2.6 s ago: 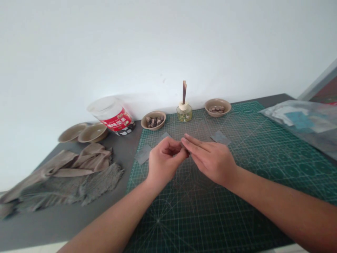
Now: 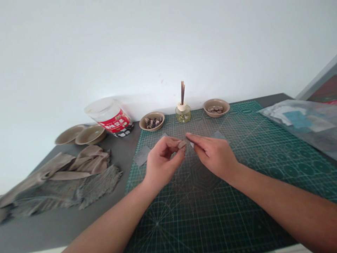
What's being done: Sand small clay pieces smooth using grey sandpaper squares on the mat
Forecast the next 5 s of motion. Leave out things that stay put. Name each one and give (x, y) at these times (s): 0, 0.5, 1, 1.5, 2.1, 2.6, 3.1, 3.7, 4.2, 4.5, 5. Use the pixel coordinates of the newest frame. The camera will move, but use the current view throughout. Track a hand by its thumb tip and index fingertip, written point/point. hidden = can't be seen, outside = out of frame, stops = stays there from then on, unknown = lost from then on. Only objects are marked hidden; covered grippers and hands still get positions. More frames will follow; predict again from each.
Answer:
worn grey sandpaper square: (192, 144) (194, 144) (196, 144) (195, 144) hidden hidden hidden (192, 142) (191, 152) (190, 158) (189, 168)
left hand: (187, 149)/(180, 150) (185, 146)/(180, 139) (185, 146)/(179, 143) (186, 147)/(179, 144) (188, 148)/(185, 145) (187, 150)/(183, 153) (187, 148)/(182, 151) (186, 149)/(180, 148) (187, 149)/(179, 152) (187, 150)/(177, 153) (182, 149)/(178, 139)
right hand: (196, 145)/(186, 135) (197, 142)/(189, 134) (200, 140)/(191, 133) (199, 142)/(190, 134) (198, 146)/(187, 136) (192, 152)/(182, 142) (192, 151)/(181, 140) (198, 144)/(186, 130) (191, 151)/(180, 139) (192, 151)/(180, 140) (188, 156)/(187, 141)

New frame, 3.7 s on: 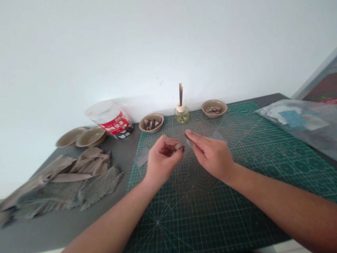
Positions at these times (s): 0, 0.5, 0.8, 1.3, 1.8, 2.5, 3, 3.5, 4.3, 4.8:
small brown clay piece: (179, 146) (180, 146) (179, 147) (176, 144) (183, 153) (186, 155) (186, 155) (187, 155) (189, 150) (190, 153)
worn grey sandpaper square: (189, 143) (188, 153) (188, 159) (187, 168) stops
left hand: (184, 149)/(178, 149) (186, 149)/(177, 152) (185, 150)/(175, 154) (181, 150)/(176, 140) (191, 167)/(180, 154) (190, 167)/(184, 154) (193, 167)/(185, 154) (192, 165)/(187, 156) (188, 157)/(187, 153) (190, 159)/(188, 156)
right hand: (195, 144)/(184, 131) (189, 151)/(178, 139) (190, 152)/(178, 141) (186, 156)/(185, 142) (191, 156)/(187, 149) (190, 148)/(191, 157) (188, 159)/(185, 152) (187, 161)/(187, 155) (188, 154)/(188, 147) (189, 160)/(189, 151)

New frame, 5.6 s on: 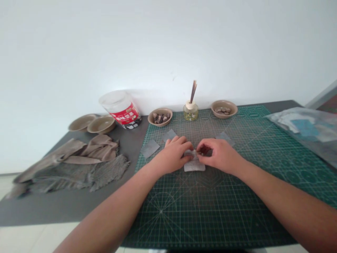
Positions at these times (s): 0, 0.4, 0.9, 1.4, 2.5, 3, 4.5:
small brown clay piece: (196, 153) (195, 155) (193, 153) (194, 154) (192, 159) (195, 153) (193, 156)
left hand: (192, 157)/(192, 153) (192, 165)/(190, 156) stops
right hand: (199, 157)/(197, 154) (197, 161)/(196, 162) (196, 160)/(195, 161) (195, 160)/(194, 160) (194, 163)/(193, 165) (197, 159)/(196, 160) (196, 161)/(195, 161)

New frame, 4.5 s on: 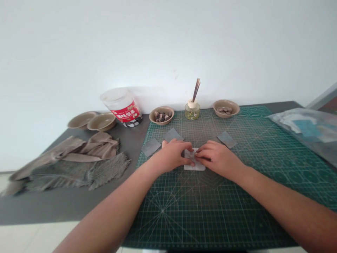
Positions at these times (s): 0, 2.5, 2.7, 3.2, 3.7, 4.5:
small brown clay piece: (195, 155) (196, 156) (195, 156) (195, 154) (199, 156) (180, 132)
left hand: (195, 166)/(192, 154) (195, 167)/(192, 155) (195, 167)/(192, 155) (195, 166)/(192, 155) (194, 166)/(192, 155) (182, 136)/(181, 135)

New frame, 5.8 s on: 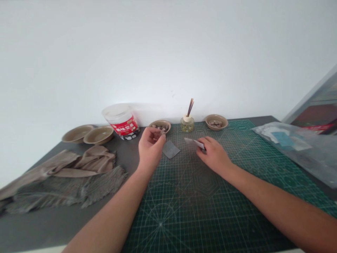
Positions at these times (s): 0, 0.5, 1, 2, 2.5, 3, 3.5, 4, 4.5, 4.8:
small brown clay piece: (163, 133) (163, 133) (163, 134) hidden hidden hidden (187, 151) stops
worn grey sandpaper square: (194, 143) (183, 148) hidden hidden hidden hidden hidden (192, 143) stops
grey sandpaper square: (171, 149) (171, 149) (169, 153) (194, 150) (193, 151) (195, 150) stops
left hand: (165, 136)/(160, 134) (166, 136)/(161, 134) (166, 137)/(164, 132) (188, 159)/(189, 156) (187, 159)/(186, 158) (189, 157)/(188, 154) (191, 156)/(189, 153) stops
right hand: (199, 150)/(196, 148) (180, 154)/(179, 143) (162, 145)/(163, 138) (193, 156)/(194, 145) (189, 157)/(189, 151) (193, 156)/(187, 148) (194, 153)/(191, 147) (194, 155)/(193, 146) (193, 154)/(193, 156) (193, 154)/(190, 154)

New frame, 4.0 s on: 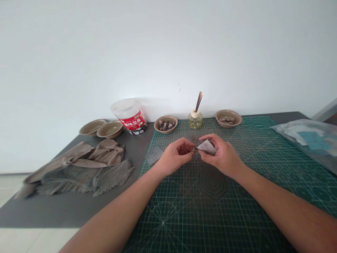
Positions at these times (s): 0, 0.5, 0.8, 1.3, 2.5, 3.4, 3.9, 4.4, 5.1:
right hand: (201, 154)/(200, 144) (199, 153)/(200, 155) (200, 153)/(196, 152) (201, 154)/(196, 153) (201, 155)/(198, 154) (201, 154)/(198, 153) (200, 155)/(200, 154) (201, 156)/(196, 154) (202, 152)/(198, 150)

